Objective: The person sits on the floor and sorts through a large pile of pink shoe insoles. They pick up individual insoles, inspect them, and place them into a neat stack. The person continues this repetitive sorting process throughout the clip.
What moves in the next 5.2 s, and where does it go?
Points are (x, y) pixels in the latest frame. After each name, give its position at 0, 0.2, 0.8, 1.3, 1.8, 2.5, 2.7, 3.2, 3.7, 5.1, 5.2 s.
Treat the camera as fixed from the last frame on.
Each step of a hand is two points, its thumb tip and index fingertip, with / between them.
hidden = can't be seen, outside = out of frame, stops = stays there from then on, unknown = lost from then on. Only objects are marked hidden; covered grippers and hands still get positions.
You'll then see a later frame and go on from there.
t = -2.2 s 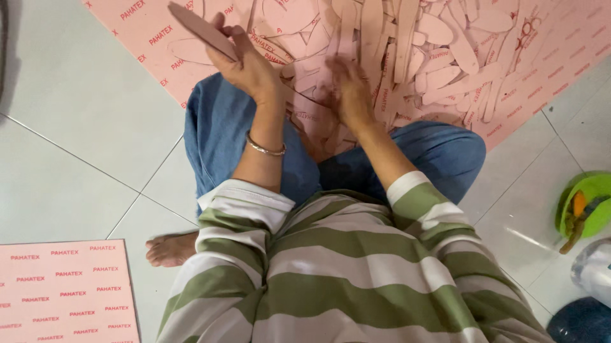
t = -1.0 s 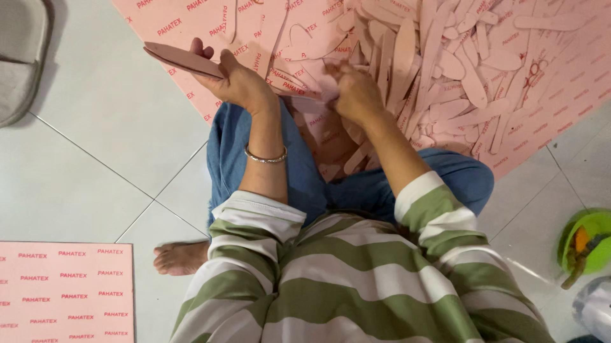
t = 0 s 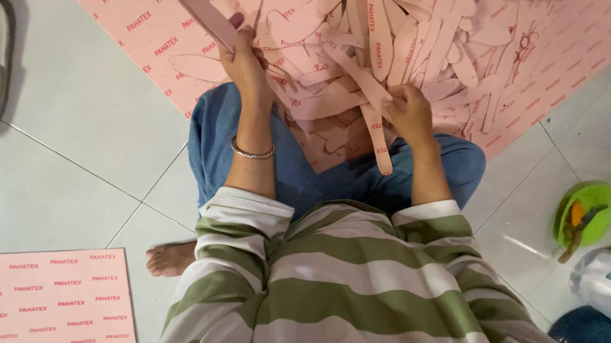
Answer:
stack of pink insoles: (214, 23) (259, 27) (346, 59) (339, 54) (292, 37) (324, 44) (315, 40) (308, 35) (305, 36) (300, 37) (301, 39)
pink insole: (359, 76) (357, 73) (377, 75) (373, 69) (351, 88) hidden hidden hidden hidden hidden hidden
pink insole with red lettering: (375, 131) (374, 130) (372, 125) (372, 125) (382, 103) (363, 71) (360, 68) (361, 77) (351, 65) (348, 66) (344, 62)
left hand: (247, 29)/(240, 17) (281, 35)/(279, 23) (356, 88)/(351, 85) (350, 79)/(349, 79) (314, 52)/(313, 48) (347, 68)/(348, 65) (344, 64)/(345, 59) (341, 53)/(339, 45) (331, 45)/(328, 45) (324, 59)/(322, 59) (325, 62)/(323, 64)
right hand: (387, 109)/(392, 95) (375, 104)/(386, 91) (397, 74)/(398, 61) (390, 78)/(388, 61) (391, 121)/(393, 104) (375, 108)/(384, 75) (363, 107)/(377, 68) (370, 96)/(360, 83) (368, 88)/(360, 77) (355, 87)/(354, 66) (347, 85)/(350, 61)

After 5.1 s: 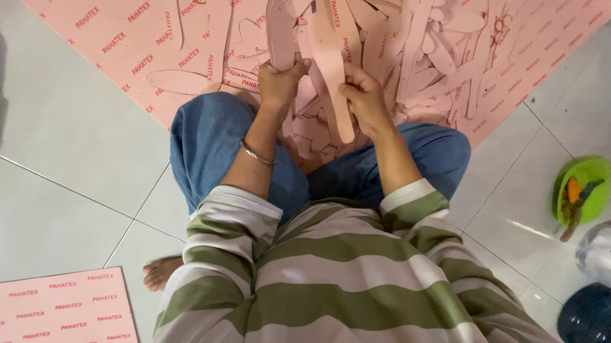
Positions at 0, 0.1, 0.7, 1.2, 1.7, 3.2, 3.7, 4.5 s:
stack of pink insoles: (281, 43) (282, 45) (267, 47) (253, 50) (245, 50) (297, 51) (294, 47) (295, 45)
pink insole with red lettering: (330, 67) (326, 64) (453, 55) (439, 59) (334, 41) (390, 65) (379, 62) (379, 62)
pink insole: hidden hidden hidden hidden (317, 59) (348, 80) (339, 79) (339, 78)
left hand: (307, 62)/(305, 63) (308, 65)/(306, 67) (296, 68)/(295, 65) (281, 69)/(279, 67) (274, 69)/(271, 65) (323, 76)/(324, 71) (320, 67)/(321, 68) (321, 64)/(321, 73)
right hand: (340, 87)/(337, 66) (332, 86)/(332, 62) (434, 86)/(453, 66) (424, 77)/(437, 74) (326, 80)/(338, 68) (361, 92)/(369, 90) (349, 90)/(357, 89) (348, 89)/(354, 88)

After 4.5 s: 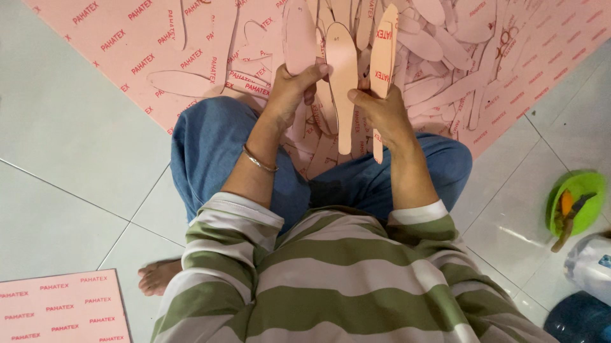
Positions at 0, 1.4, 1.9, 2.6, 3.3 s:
stack of pink insoles: (299, 46) (267, 40) (260, 36) (222, 42) (325, 93)
pink insole with red lettering: (383, 67) (401, 61) (465, 39) (350, 46) (410, 32)
pink insole: (342, 81) (346, 61) (346, 61) hidden hidden
loose bunch of pink insoles: (430, 46) (425, 50) (446, 77) (329, 36) (297, 31)
left hand: (324, 66)/(324, 75) (301, 51)/(302, 52) (295, 45)/(295, 51) (264, 47)/(265, 57) (325, 117)/(326, 106)
right hand: (351, 92)/(356, 92) (371, 73)/(384, 70) (428, 67)/(448, 56) (334, 78)/(347, 68) (400, 59)/(419, 40)

